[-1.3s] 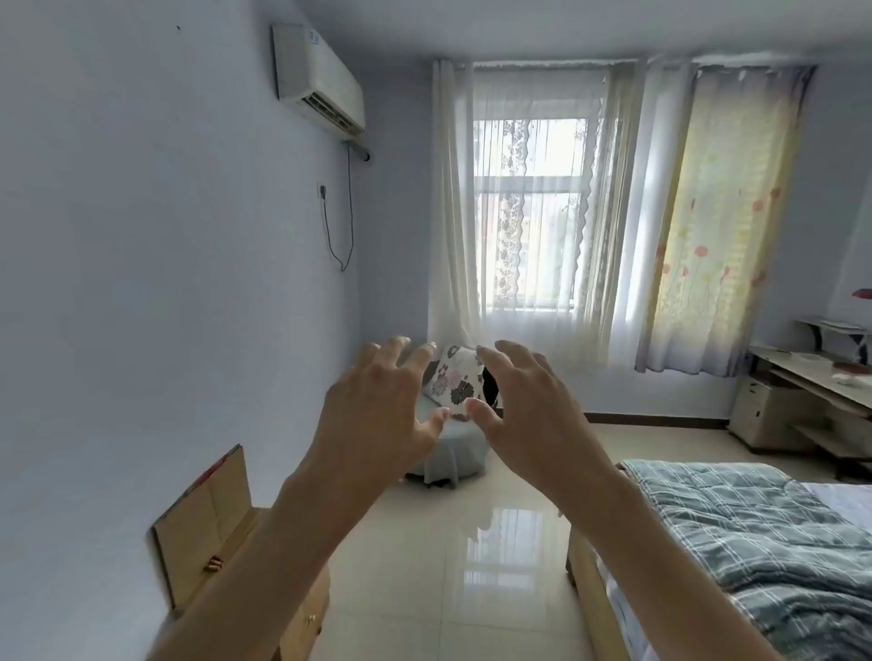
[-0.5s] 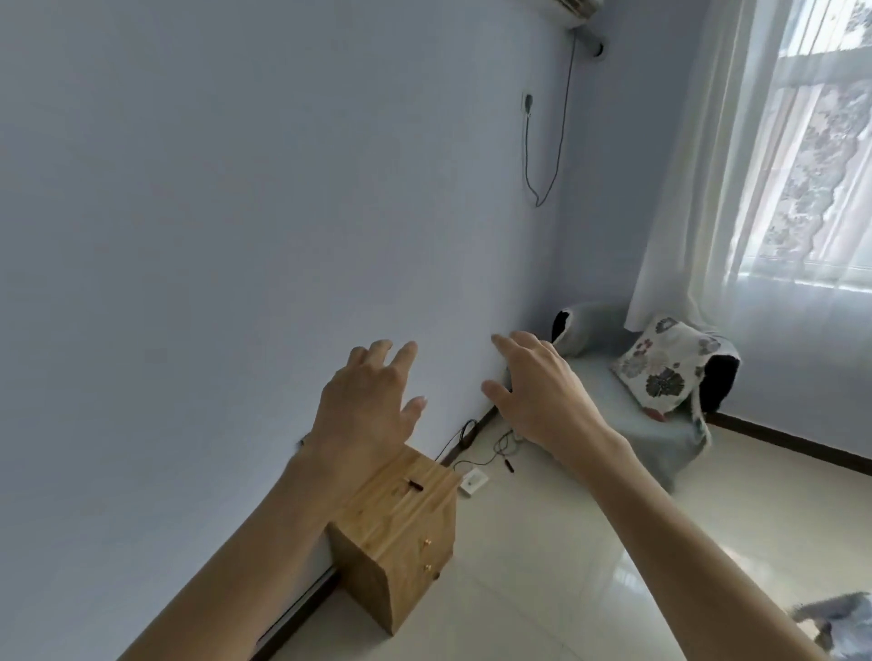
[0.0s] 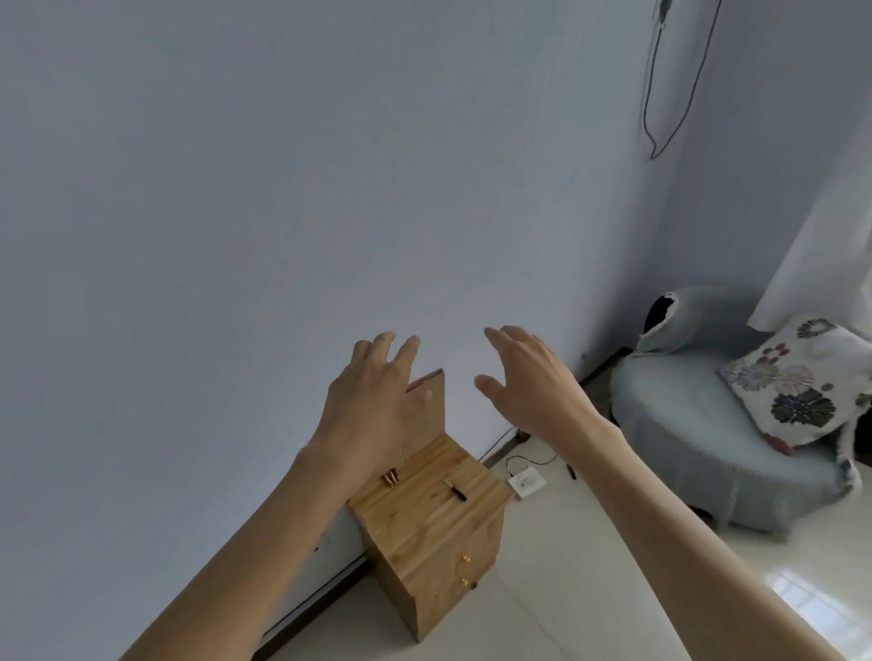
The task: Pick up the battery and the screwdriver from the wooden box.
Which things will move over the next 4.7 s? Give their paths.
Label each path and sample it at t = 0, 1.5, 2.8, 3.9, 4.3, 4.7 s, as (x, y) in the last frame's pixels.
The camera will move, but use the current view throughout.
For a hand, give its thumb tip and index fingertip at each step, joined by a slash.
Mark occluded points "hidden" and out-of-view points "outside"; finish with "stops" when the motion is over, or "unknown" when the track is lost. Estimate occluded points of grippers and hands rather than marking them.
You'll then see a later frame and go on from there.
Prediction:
bunch of batteries: (391, 478) (391, 478) (400, 479) (404, 479) (403, 475) (417, 441)
small black-handled screwdriver: (455, 491) (455, 491) (453, 490) (456, 492) (454, 485) (451, 448)
left hand: (425, 384)/(414, 325) (401, 471)/(388, 454) (408, 489)/(403, 472) (413, 483)/(406, 474) (413, 480)/(406, 471) (426, 449)/(421, 436)
right hand: (483, 370)/(493, 339) (447, 469)/(441, 456) (457, 494)/(445, 479) (458, 500)/(453, 493) (457, 490)/(451, 486) (455, 455)/(449, 447)

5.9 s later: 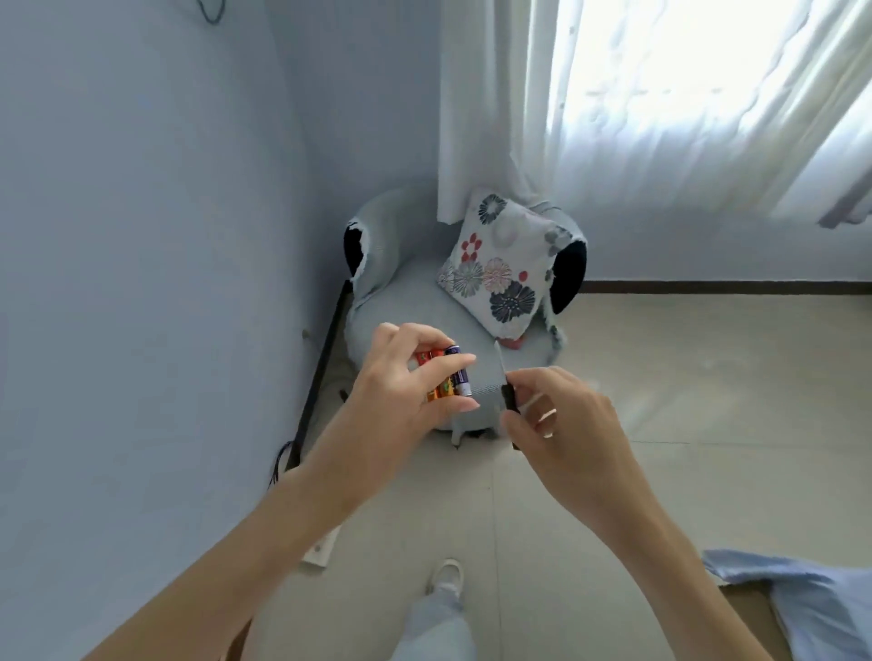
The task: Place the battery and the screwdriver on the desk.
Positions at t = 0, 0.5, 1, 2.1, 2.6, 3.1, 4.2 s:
bunch of batteries: (444, 373) (659, 202) outside outside outside outside outside
small black-handled screwdriver: (508, 394) (696, 247) outside outside outside outside outside
left hand: (470, 398)/(463, 356) (672, 229)/(678, 204) outside outside outside outside outside
right hand: (514, 418)/(502, 389) (691, 258)/(692, 238) outside outside outside outside outside

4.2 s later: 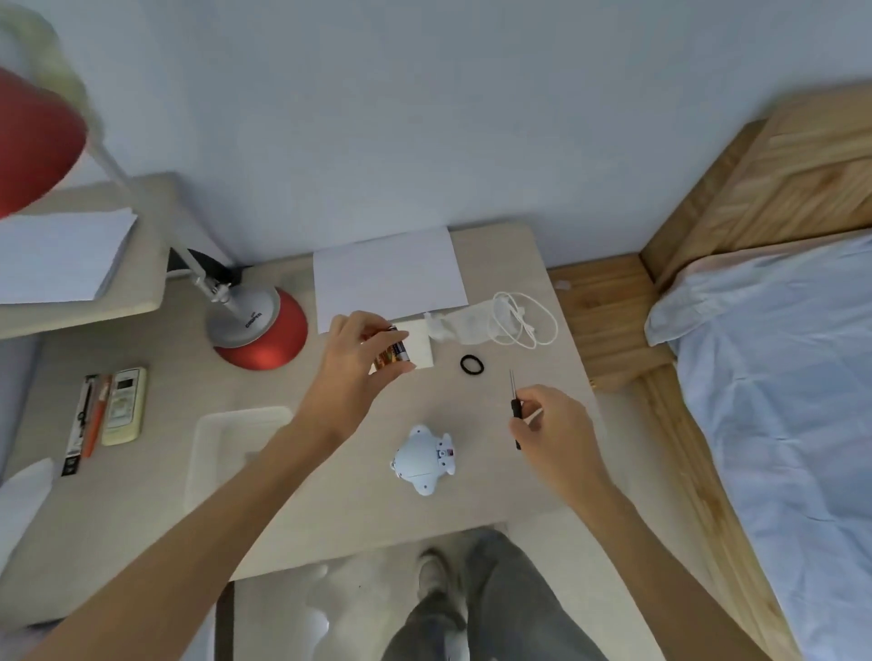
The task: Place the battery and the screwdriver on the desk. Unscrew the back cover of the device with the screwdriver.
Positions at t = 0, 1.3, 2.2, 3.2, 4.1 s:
small black-handled screwdriver: (516, 408) (502, 409) (514, 410) (479, 440) (466, 442)
left hand: (404, 365)/(399, 336) (415, 369)/(413, 348) (425, 469)/(409, 418) (446, 477)/(433, 429) (448, 477)/(436, 428)
right hand: (519, 418)/(514, 408) (503, 418)/(505, 404) (521, 422)/(520, 415) (473, 442)/(469, 439) (472, 443)/(466, 439)

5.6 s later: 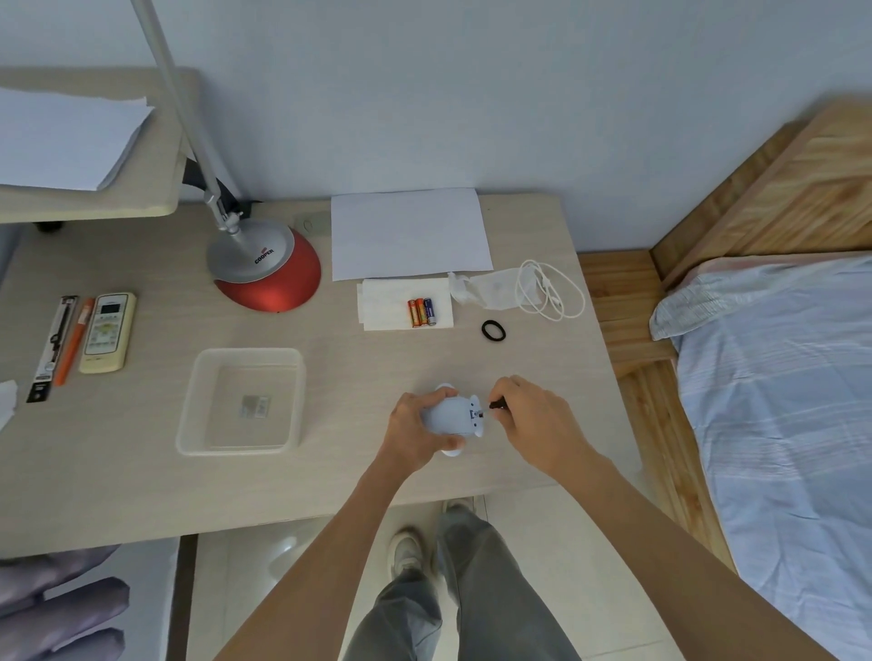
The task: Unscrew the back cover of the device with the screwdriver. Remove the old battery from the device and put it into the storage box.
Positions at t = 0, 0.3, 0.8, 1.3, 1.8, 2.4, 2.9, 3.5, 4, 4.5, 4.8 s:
small black-handled screwdriver: (499, 403) (501, 402) (501, 402) (498, 406) (501, 412) (497, 413) (499, 404) (538, 403) (542, 413) stops
left hand: (464, 442)/(455, 393) (464, 441)/(454, 393) (463, 443)/(454, 395) (464, 442)/(455, 395) (463, 441)/(452, 393) (463, 442)/(453, 394) (464, 443)/(458, 393) (460, 445)/(455, 396) (461, 446)/(452, 394) (425, 435)/(442, 392) (426, 448)/(470, 409)
right hand: (500, 405)/(499, 402) (497, 401)/(504, 402) (497, 398)/(509, 403) (499, 405)/(501, 402) (504, 412)/(505, 409) (500, 415)/(498, 407) (484, 400)/(507, 410) (536, 408)/(537, 414) (466, 447)/(467, 395) (463, 446)/(454, 412) (459, 448)/(454, 419)

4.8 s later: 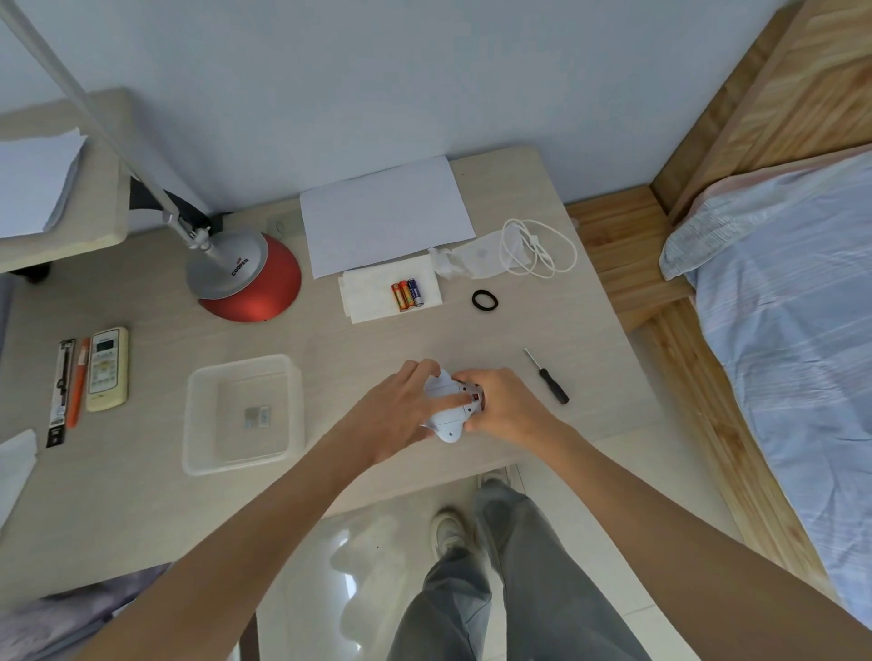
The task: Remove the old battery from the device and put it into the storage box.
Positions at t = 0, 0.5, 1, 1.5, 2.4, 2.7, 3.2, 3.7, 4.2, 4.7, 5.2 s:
pale blue battery cover: (441, 401) (445, 401) (438, 394) (435, 397) (355, 441) stops
left hand: (432, 432)/(469, 386) (437, 429)/(469, 384) (439, 429)/(465, 391) (420, 437)/(462, 396) (364, 501)/(377, 426) (356, 457)/(379, 422) (429, 441)/(448, 392) (428, 433)/(445, 384) (429, 436)/(450, 384) (433, 430)/(448, 376) (438, 404)/(447, 371)

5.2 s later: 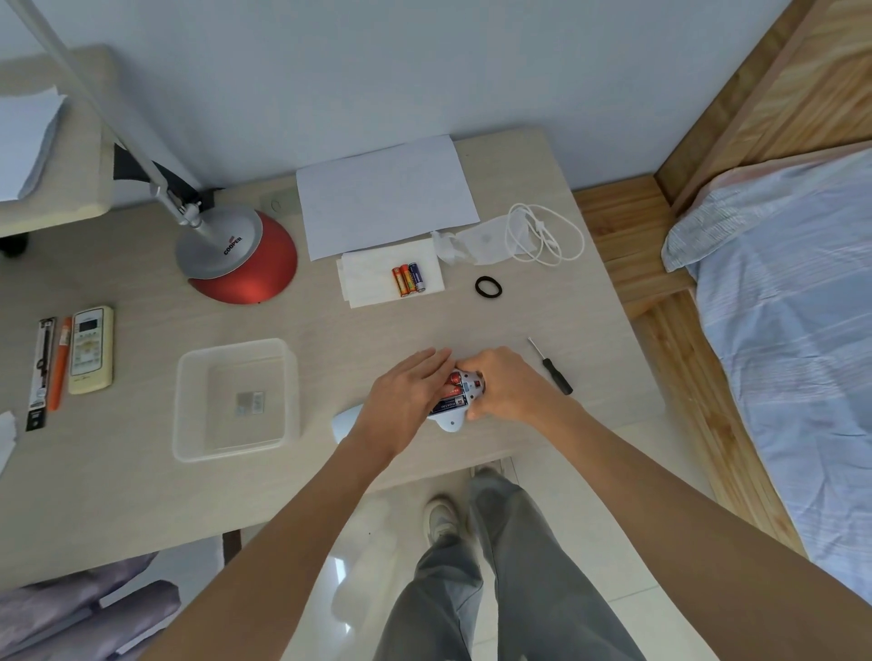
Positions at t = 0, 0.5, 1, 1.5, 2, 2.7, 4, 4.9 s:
red battery: (450, 380) (455, 377) (366, 369) (251, 399) (255, 403) (261, 409) stops
left hand: (439, 393)/(448, 359) (432, 392)/(446, 362) (381, 373)/(374, 363) (264, 403)/(261, 398) (279, 380)/(268, 362) (445, 433)/(444, 367) (453, 429)/(448, 371) (457, 425)/(449, 370)
right hand: (469, 418)/(456, 387) (468, 420)/(460, 390) (470, 422)/(460, 397) (470, 422)/(459, 396) (468, 421)/(458, 394) (465, 420)/(456, 391) (473, 416)/(440, 381) (465, 416)/(456, 370)

